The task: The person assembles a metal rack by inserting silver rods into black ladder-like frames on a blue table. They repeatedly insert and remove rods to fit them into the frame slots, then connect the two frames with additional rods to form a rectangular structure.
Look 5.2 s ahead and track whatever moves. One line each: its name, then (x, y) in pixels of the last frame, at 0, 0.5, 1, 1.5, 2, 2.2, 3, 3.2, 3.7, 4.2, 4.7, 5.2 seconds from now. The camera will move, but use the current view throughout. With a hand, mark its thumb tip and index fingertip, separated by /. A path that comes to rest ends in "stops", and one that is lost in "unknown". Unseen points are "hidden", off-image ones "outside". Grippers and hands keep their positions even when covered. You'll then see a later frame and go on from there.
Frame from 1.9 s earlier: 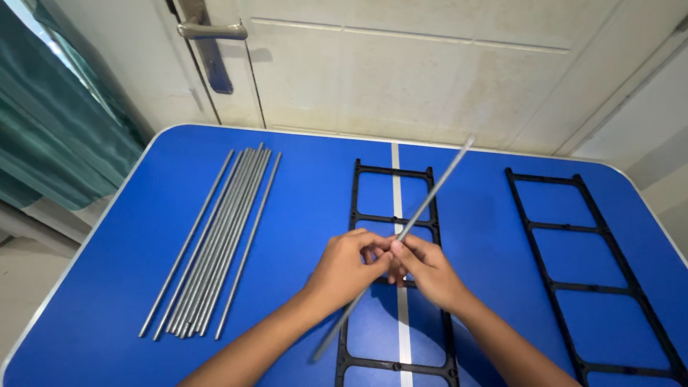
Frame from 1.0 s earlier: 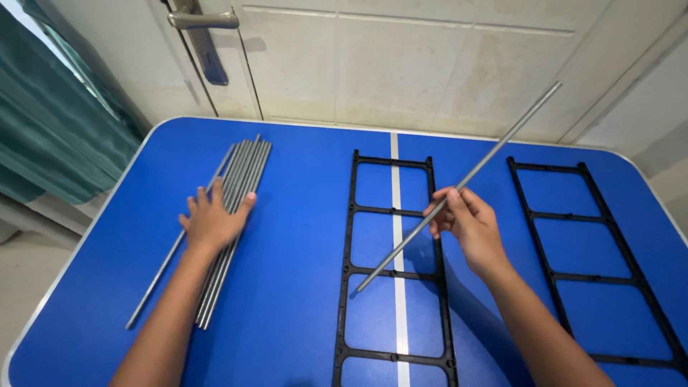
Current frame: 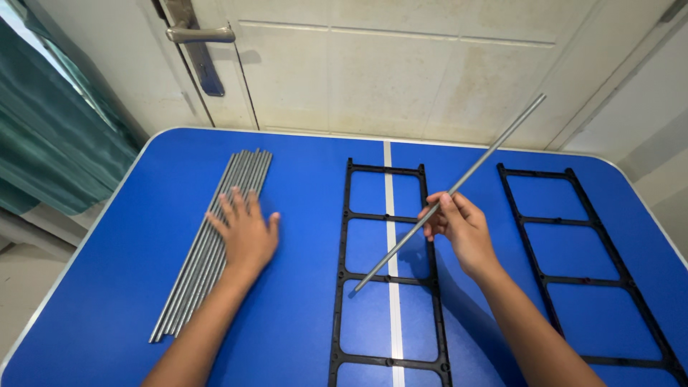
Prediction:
silver metal rod: (447, 195) (469, 179) (452, 125) (399, 84) (365, 81) (359, 79) (351, 83) (356, 85) (387, 80) stops
silver metal rod: hidden hidden hidden hidden hidden hidden hidden hidden hidden hidden (264, 253) (288, 230)
black ladder-like frame: (387, 279) (385, 277) (397, 270) (394, 267) (397, 268) (398, 268) (401, 274) (404, 276) (407, 293) stops
left hand: (276, 216)/(247, 193) (364, 229)/(356, 209) (371, 237)/(372, 227) (369, 238)/(369, 237) (369, 238)/(369, 238) (369, 238)/(369, 238) (371, 237)/(370, 238) (371, 238)/(371, 237) (359, 217)/(348, 199) (306, 213)/(278, 192) (275, 210)/(272, 203) (297, 184)/(298, 175)
right hand: (446, 196)/(429, 202) (467, 188)/(452, 193) (502, 132)/(464, 156) (429, 108)/(405, 136) (398, 110)/(387, 138) (391, 111)/(382, 141) (377, 110)/(372, 139) (380, 104)/(366, 128) (414, 145)/(412, 133) (478, 125)/(471, 119) (479, 129)/(472, 124) (426, 163)/(418, 160)

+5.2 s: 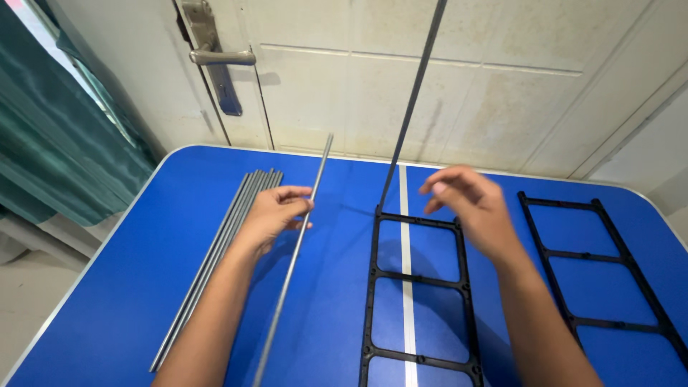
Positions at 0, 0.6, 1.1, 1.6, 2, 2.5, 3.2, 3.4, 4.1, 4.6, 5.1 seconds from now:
silver metal rod: (298, 247) (360, 217) (548, 149) (505, 147) (485, 144) (475, 130) (473, 107) (483, 107) stops
silver metal rod: hidden hidden hidden hidden hidden hidden hidden hidden hidden (250, 257) (313, 233)
black ladder-like frame: (419, 325) (419, 325) (413, 323) (417, 320) (416, 318) (417, 313) (415, 309) (418, 320) stops
left hand: (310, 203)/(312, 194) (341, 198)/(349, 194) (395, 282)/(398, 263) (395, 279)/(404, 267) (394, 275)/(402, 263) (390, 273)/(402, 261) (391, 280)/(401, 269) (391, 278)/(391, 264) (290, 216)/(265, 213) (265, 220)/(266, 220) (319, 202)/(323, 197)
right hand: (437, 187)/(429, 184) (379, 244)/(365, 258) (604, 148)/(546, 188) (515, 164)/(483, 186) (498, 160)/(472, 185) (475, 157)/(459, 186) (468, 144)/(435, 162) (487, 141)/(460, 135) (545, 141)/(551, 127) (516, 142)/(524, 128) (429, 201)/(419, 198)

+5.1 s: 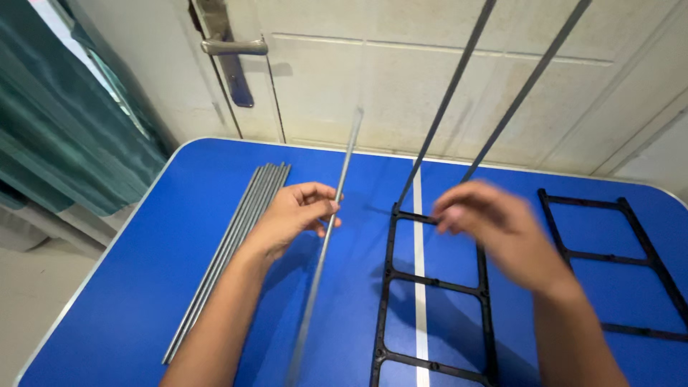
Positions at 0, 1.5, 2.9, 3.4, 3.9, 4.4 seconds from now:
silver metal rod: (327, 236) (614, 177) (554, 166) (545, 166) (548, 165) (544, 156)
left hand: (334, 205)/(337, 200) (422, 289)/(431, 280) stops
right hand: (452, 211)/(441, 206) (627, 176)/(584, 195) (563, 163)/(538, 190) (569, 155)/(539, 189) (533, 155)/(532, 184) (516, 162)/(531, 185)

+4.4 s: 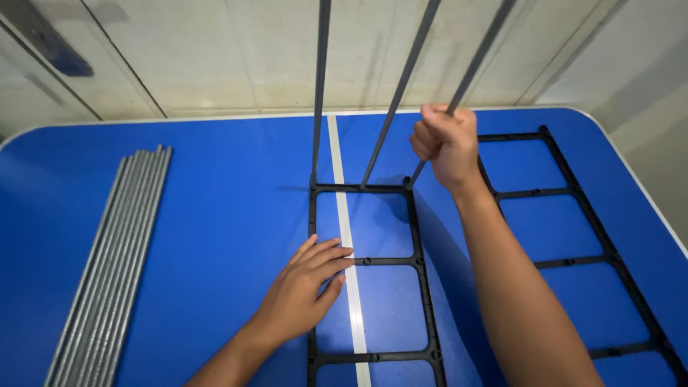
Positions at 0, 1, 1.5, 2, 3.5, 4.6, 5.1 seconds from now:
silver metal rod: (319, 95) (319, 95) (412, 54) (391, 163) (353, 115) stops
silver metal rod: (398, 95) (398, 95) (457, 114) (378, 190) (337, 150) stops
silver metal rod: (459, 95) (463, 68) (470, 141) (364, 203) (347, 185) (342, 173) (340, 174)
black ladder-like frame: (370, 310) (356, 309) (264, 313) (198, 315) (165, 263) stops
black ladder-like frame: (565, 261) (554, 271) (531, 283) (580, 342) (560, 329) (519, 257) (525, 259)
left hand: (342, 277)/(352, 262) (309, 231)/(297, 221) (232, 210)/(219, 193) (197, 185)/(187, 168) (472, 231)/(475, 218) (439, 190)/(445, 183) (422, 186)/(438, 160)
right hand: (429, 110)/(449, 135) (591, 258)/(601, 253) (585, 261)/(589, 245) (612, 286)/(613, 255) (569, 242)/(549, 222) (455, 165)/(454, 159) (460, 165)/(454, 154)

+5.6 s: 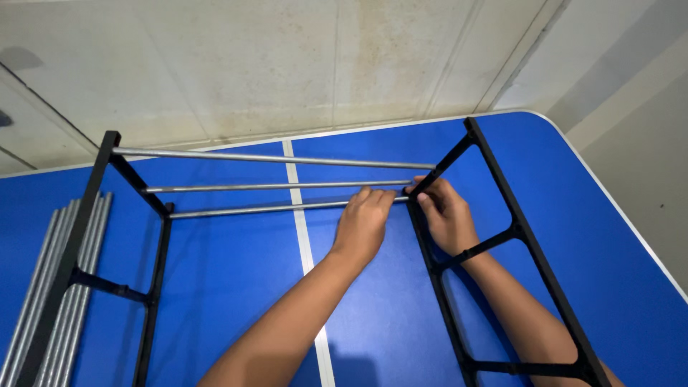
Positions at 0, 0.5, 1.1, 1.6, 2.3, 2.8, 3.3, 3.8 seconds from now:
left hand: (377, 210)/(392, 190) (376, 208)/(393, 187) (377, 209)/(396, 196) (386, 202)/(394, 189) (387, 167)/(394, 166) (388, 173)/(395, 172) (389, 173)/(396, 171) (405, 169)/(413, 173)
right hand: (421, 195)/(418, 178) (419, 195)/(417, 178) (413, 196)/(413, 181) (415, 193)/(415, 183) (416, 194)/(429, 167) (416, 193)/(435, 165) (414, 193)/(423, 164) (416, 199)/(427, 163)

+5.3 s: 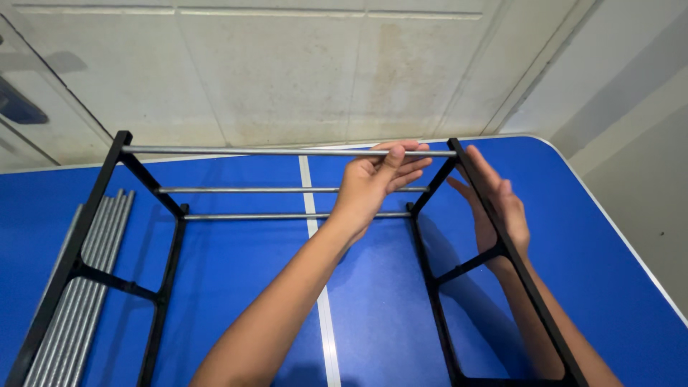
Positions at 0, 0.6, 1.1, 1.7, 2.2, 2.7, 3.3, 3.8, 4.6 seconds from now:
silver metal rod: (290, 152) (292, 151) (304, 158) (304, 158) (304, 158) (312, 143) (308, 106) (289, 155) (289, 155)
silver metal rod: (294, 190) (294, 190) (294, 190) (294, 190) (294, 190) (308, 186) (301, 157) (285, 202) (285, 202)
silver metal rod: (298, 216) (298, 216) (298, 216) (298, 216) (298, 216) (309, 214) (304, 185) (284, 234) (284, 234)
black ladder-like frame: (113, 314) (113, 314) (113, 314) outside (126, 382) (152, 365) (167, 370) outside outside
black ladder-like frame: (488, 310) (480, 310) (487, 314) (486, 326) (486, 318) (491, 291) (498, 269) stops
left hand: (396, 145)/(417, 146) (400, 146)/(424, 156) (304, 38)/(297, 49) (135, 184)/(136, 158) (122, 205)/(171, 198) (161, 201)/(196, 198) (154, 177)/(181, 188) (80, 374)/(73, 368) (40, 369)/(26, 374)
right hand: (505, 185)/(473, 154) (473, 187)/(459, 150) (478, 187)/(459, 152) (475, 190)/(457, 155) (474, 204)/(437, 183) (451, 191)/(421, 183) (478, 148)/(449, 145) unknown

